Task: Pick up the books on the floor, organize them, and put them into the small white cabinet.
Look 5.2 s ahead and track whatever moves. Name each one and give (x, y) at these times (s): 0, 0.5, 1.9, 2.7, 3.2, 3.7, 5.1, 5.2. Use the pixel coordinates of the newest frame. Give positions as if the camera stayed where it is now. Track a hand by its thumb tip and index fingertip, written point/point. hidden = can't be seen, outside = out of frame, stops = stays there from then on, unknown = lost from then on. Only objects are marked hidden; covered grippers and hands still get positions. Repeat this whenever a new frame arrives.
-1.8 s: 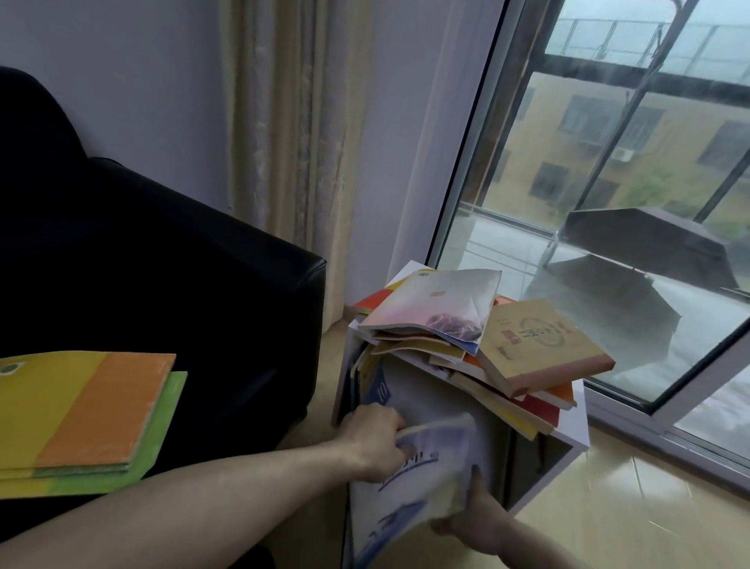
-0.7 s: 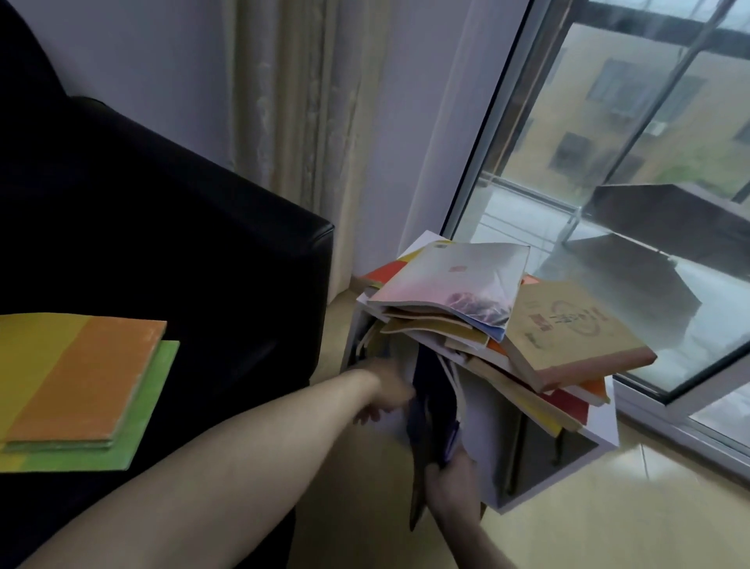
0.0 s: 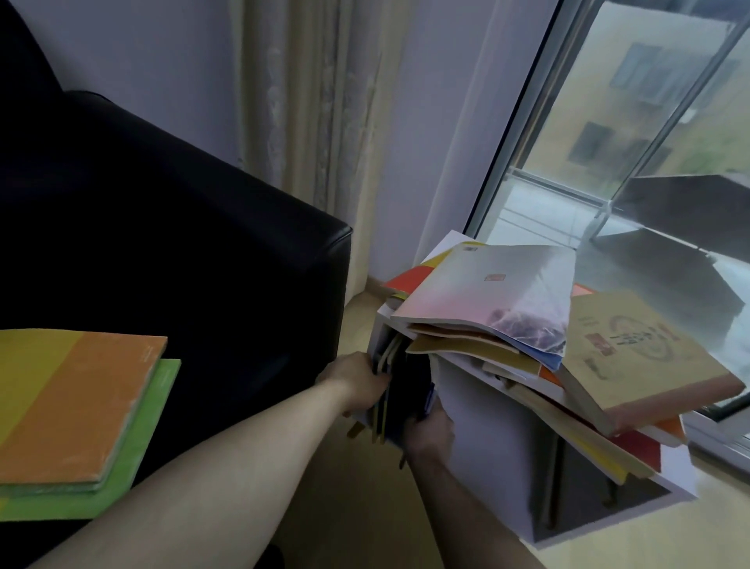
white and blue textbook: (412, 393) (396, 387) (400, 393) (453, 455) stops
pink and white physics textbook: (492, 291) (492, 291) (492, 291) (492, 288) (507, 287) (468, 208) (305, 414) (300, 452)
left hand: (388, 369)/(374, 371) (385, 361)/(381, 369) (392, 356)/(379, 367) (421, 320)/(423, 283) (470, 313)/(470, 286) (410, 228)/(418, 250) (202, 188)/(250, 227) (271, 262)/(267, 320)
right hand: (416, 416)/(422, 401) (392, 406)/(399, 388) (381, 430)/(391, 412) (504, 410)/(494, 394) (643, 401)/(624, 395) (680, 386)/(659, 380) (434, 424)/(433, 422) (395, 468)/(399, 484)

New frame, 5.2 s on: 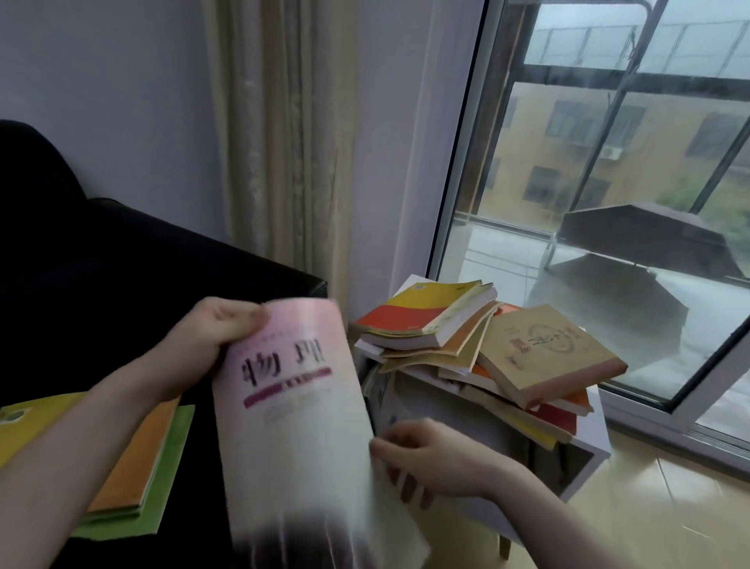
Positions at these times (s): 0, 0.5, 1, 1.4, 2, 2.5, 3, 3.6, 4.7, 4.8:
pink and white physics textbook: (302, 440) (384, 513) (435, 451) (452, 499) (405, 422) (388, 418) (380, 412) (383, 412) (386, 419) (388, 417)
thick yellow-green and blue book bundle: (451, 319) (451, 319) (451, 319) (451, 319) (451, 319) (451, 319) (451, 319) (435, 316) stops
left hand: (275, 306)/(274, 345) (388, 447)/(372, 471) (437, 432)/(435, 449) (389, 428)/(378, 439) (372, 383)/(357, 404) (372, 384)/(366, 400) (363, 345)/(355, 361) (406, 325)/(398, 310) (368, 369)/(350, 336) (365, 359)/(352, 328)
right hand: (370, 441)/(377, 459) (410, 521)/(421, 479) (444, 509)/(449, 461) (458, 470)/(454, 469) (411, 424)/(411, 415) (388, 429)/(385, 423) (375, 432)/(383, 405) (380, 433)/(383, 405) (388, 434)/(386, 429) (386, 433)/(384, 420)

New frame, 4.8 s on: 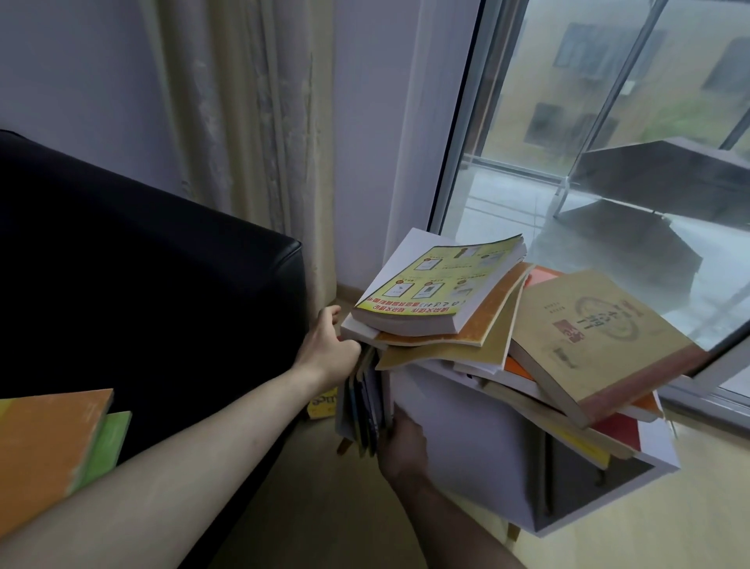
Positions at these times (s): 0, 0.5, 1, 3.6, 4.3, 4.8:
left hand: (354, 343)/(337, 301) (356, 379)/(343, 348) (357, 385)/(351, 354) (335, 424)/(325, 407) (327, 455)/(317, 449) (330, 435)/(328, 444)
right hand: (383, 425)/(380, 408) (372, 423)/(380, 393) (373, 437)/(386, 398) (405, 495)/(424, 424) (400, 507)/(426, 441) (395, 501)/(421, 440)

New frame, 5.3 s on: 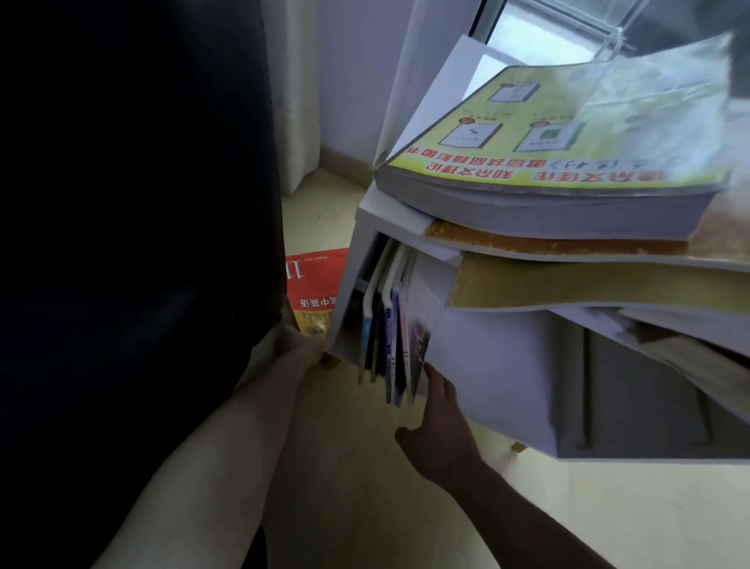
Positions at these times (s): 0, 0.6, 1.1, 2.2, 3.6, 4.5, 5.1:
thick yellow-green and blue book bundle: (562, 135) (562, 135) (562, 135) (562, 135) (576, 125) (594, 87) outside
left hand: (325, 343)/(295, 332) (305, 330)/(297, 306) (271, 401)/(243, 397) outside (469, 244)/(523, 136) (530, 116)/(508, 99) unknown
right hand: (396, 429)/(427, 359) (418, 453)/(439, 375) outside/(456, 468) outside/(688, 564) outside outside outside

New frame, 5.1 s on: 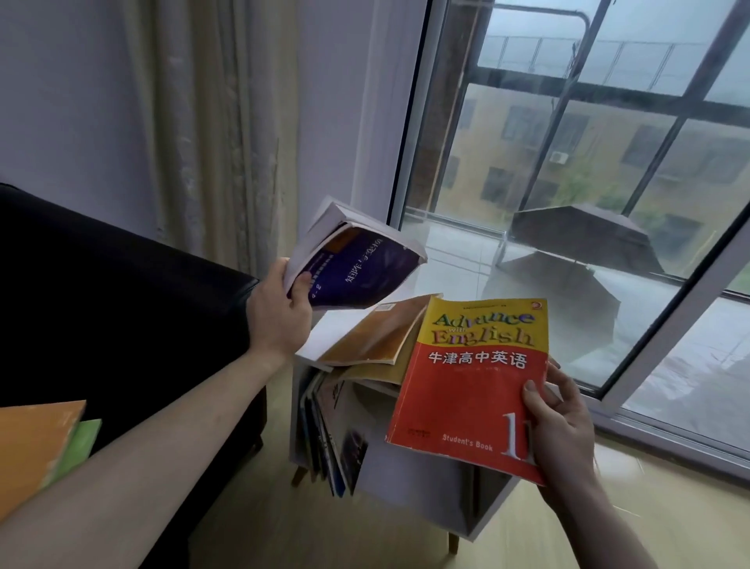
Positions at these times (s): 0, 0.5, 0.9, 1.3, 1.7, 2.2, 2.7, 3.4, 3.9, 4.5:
red and yellow English textbook: (475, 385) (437, 379) (375, 540) (416, 540) (403, 519) (394, 495) (406, 472) (425, 456) (369, 447) (352, 443)
thick yellow-green and blue book bundle: (354, 263) (235, 293) (140, 556) outside outside outside outside (417, 508) (412, 468) (381, 447)
left hand: (305, 271)/(300, 275) (103, 277)/(123, 275) (49, 448)/(63, 465) (222, 521)/(198, 533) (320, 527)/(319, 516) (357, 502)/(344, 498) (402, 525)/(376, 524) (435, 530)/(418, 500) (364, 438)/(376, 405) (343, 430)/(352, 408)
right hand: (527, 378)/(534, 363) (485, 375)/(477, 349) (381, 481)/(366, 467) (437, 505)/(418, 489) (431, 506)/(418, 487) (435, 515)/(440, 480) (402, 478)/(394, 537) (427, 487)/(418, 489) (433, 447)/(429, 462) (393, 411)/(396, 421)

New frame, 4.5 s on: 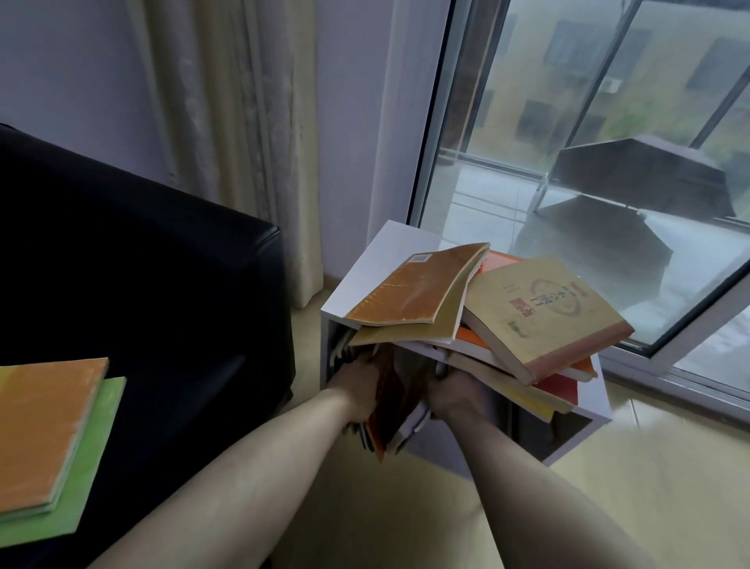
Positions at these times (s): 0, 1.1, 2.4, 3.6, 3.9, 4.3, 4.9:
red and yellow English textbook: (387, 405) (373, 418) (370, 434) (374, 385) (375, 384) (377, 382) (389, 376)
thick yellow-green and blue book bundle: (418, 411) (390, 412) (389, 377) (400, 410) (388, 404) (390, 383) (408, 386)
left hand: (376, 391)/(385, 367) (362, 397)/(367, 387) (378, 370)/(376, 376) (325, 405)/(327, 404) (345, 383)/(341, 390) (346, 382)/(340, 388) (391, 406)/(383, 381)
right hand: (431, 373)/(435, 384) (391, 353)/(389, 380) (367, 390)/(368, 381) (365, 380)/(365, 380) (376, 373)/(379, 380) (376, 375)/(386, 350) (390, 373)/(393, 370)

